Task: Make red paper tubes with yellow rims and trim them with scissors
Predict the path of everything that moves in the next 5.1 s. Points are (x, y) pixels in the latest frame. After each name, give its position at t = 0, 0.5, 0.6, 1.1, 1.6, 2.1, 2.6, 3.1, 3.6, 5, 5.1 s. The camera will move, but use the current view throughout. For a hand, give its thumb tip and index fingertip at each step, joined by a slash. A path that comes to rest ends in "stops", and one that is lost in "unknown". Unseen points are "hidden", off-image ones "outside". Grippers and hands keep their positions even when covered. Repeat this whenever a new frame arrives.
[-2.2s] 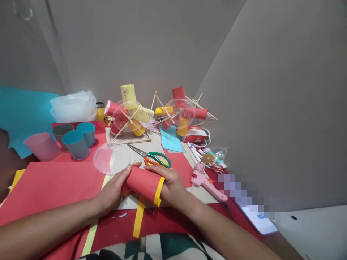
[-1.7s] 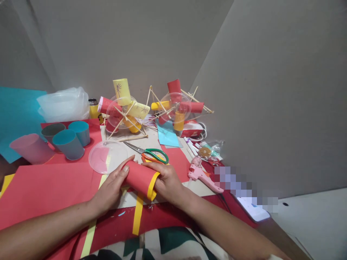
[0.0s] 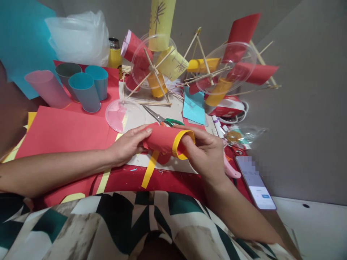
red paper tube with yellow rim: (168, 141) (160, 138) (157, 148) (153, 151) (149, 151) (151, 149) (155, 143) (169, 135) (169, 134) (170, 121) (169, 122)
left hand: (154, 127)/(160, 126) (149, 130)/(155, 130) (152, 131)/(154, 135) (157, 131)/(154, 140) (156, 127)/(152, 134) (151, 120)/(149, 133) (155, 117)/(157, 126) (142, 109)/(157, 114) (150, 118)/(154, 132) (155, 128)/(158, 126) (153, 123)/(157, 129)
right hand: (180, 133)/(172, 127) (194, 120)/(180, 120) (183, 119)/(172, 123) (161, 135)/(159, 136) (167, 135)/(159, 132) (175, 132)/(160, 123) (158, 158)/(161, 114) (192, 141)/(175, 110) (188, 132)/(169, 124) (189, 122)/(171, 119) (187, 124)/(168, 119)

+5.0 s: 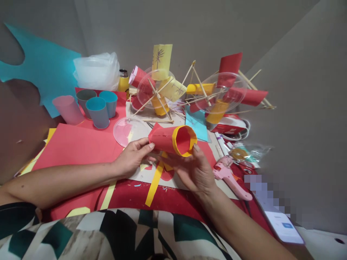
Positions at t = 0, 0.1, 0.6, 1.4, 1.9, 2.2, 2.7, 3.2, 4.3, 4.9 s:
red paper tube with yellow rim: (172, 139) (171, 140) (174, 138) (162, 134) (165, 148) (161, 149) (167, 163) (168, 151) (159, 129) (156, 128)
left hand: (159, 145)/(162, 143) (157, 141)/(160, 146) (157, 140)/(146, 128) (162, 145)/(156, 121) (162, 146)/(162, 128) (155, 136)/(159, 126) (164, 169)/(168, 127) (165, 159)/(159, 125) (155, 125)/(157, 124) (154, 126)/(154, 123)
right hand: (190, 141)/(173, 137) (187, 143)/(171, 137) (185, 143)/(180, 129) (191, 142)/(188, 128) (180, 140)/(173, 137) (178, 141)/(175, 152) (182, 147)/(169, 139) (181, 141)/(172, 135) (207, 130)/(199, 124) (263, 166)/(254, 160)

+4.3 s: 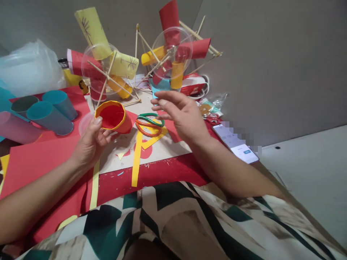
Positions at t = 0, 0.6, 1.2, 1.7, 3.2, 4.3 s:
red paper tube with yellow rim: (114, 117) (114, 117) (118, 123) (114, 120) (98, 106) (112, 118)
small red-handled scissors: hidden hidden hidden (235, 120) (151, 129) (147, 134)
left hand: (104, 115)/(113, 112) (109, 116)/(113, 112) (112, 120)/(114, 114) (108, 117)/(115, 114) (73, 110)/(85, 86) (91, 127)/(113, 112)
right hand: (155, 101)/(151, 97) (216, 115)/(211, 113) (209, 119)/(214, 116) (233, 123)/(246, 127) (138, 137)/(157, 142) (136, 141)/(152, 148)

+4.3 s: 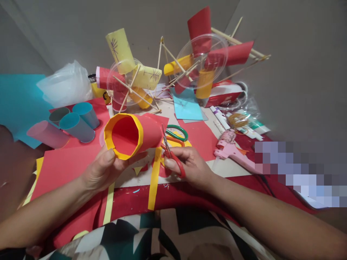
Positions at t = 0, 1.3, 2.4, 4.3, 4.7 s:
red paper tube with yellow rim: (134, 135) (132, 138) (131, 135) hidden (131, 143)
left hand: (113, 146)/(135, 126) (109, 150)/(140, 139) (107, 146)/(135, 144) unknown
right hand: (159, 162)/(175, 169) (157, 163)/(177, 170) (159, 162)/(184, 169) (162, 167)/(187, 169) (163, 165)/(184, 171)

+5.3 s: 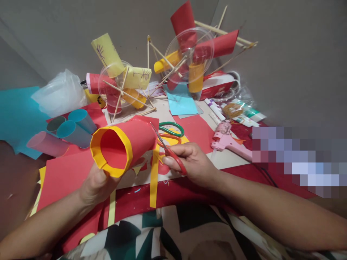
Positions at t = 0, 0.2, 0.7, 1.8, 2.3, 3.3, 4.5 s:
red paper tube with yellow rim: (124, 144) (123, 143) (124, 145) (122, 146) (123, 146) (122, 144) (107, 145)
small red-handled scissors: (168, 150) (168, 149) (168, 149) (168, 151) (167, 151) (170, 151) (188, 156)
left hand: (104, 167)/(129, 133) (99, 166)/(130, 149) (105, 167)/(132, 139) (89, 161)/(121, 129) (96, 164)/(124, 127) (92, 150)/(112, 115) (60, 142)/(93, 116)
right hand: (157, 163)/(184, 165) (157, 162)/(184, 165) (157, 161)/(183, 166) (156, 163)/(184, 167) (156, 162)/(183, 167) (165, 162)/(180, 171) (202, 162)/(197, 182)

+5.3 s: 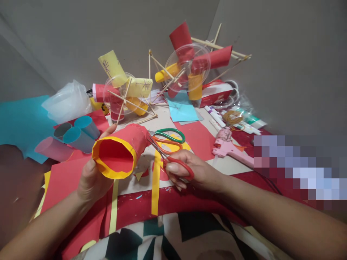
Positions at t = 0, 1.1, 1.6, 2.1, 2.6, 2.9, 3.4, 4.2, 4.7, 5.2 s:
red paper tube with yellow rim: (121, 150) (129, 153) (129, 154) (128, 154) (128, 153) (129, 155) (127, 154) (127, 152) (128, 156) hidden
left hand: (94, 154)/(112, 122) (100, 154)/(117, 134) (102, 155)/(123, 135) (101, 154)/(123, 136) (102, 153)/(122, 136) (99, 155)/(121, 134) (102, 152)/(124, 125) (94, 144)/(121, 125) (106, 153)/(126, 136) unknown
right hand: (165, 167)/(181, 183) (156, 173)/(179, 174) (155, 169)/(179, 173) (154, 169)/(181, 172) (154, 168)/(181, 172) (156, 171)/(181, 174) (157, 167)/(183, 173) (156, 168)/(184, 173) (161, 167)/(186, 173) (159, 172)/(187, 174)

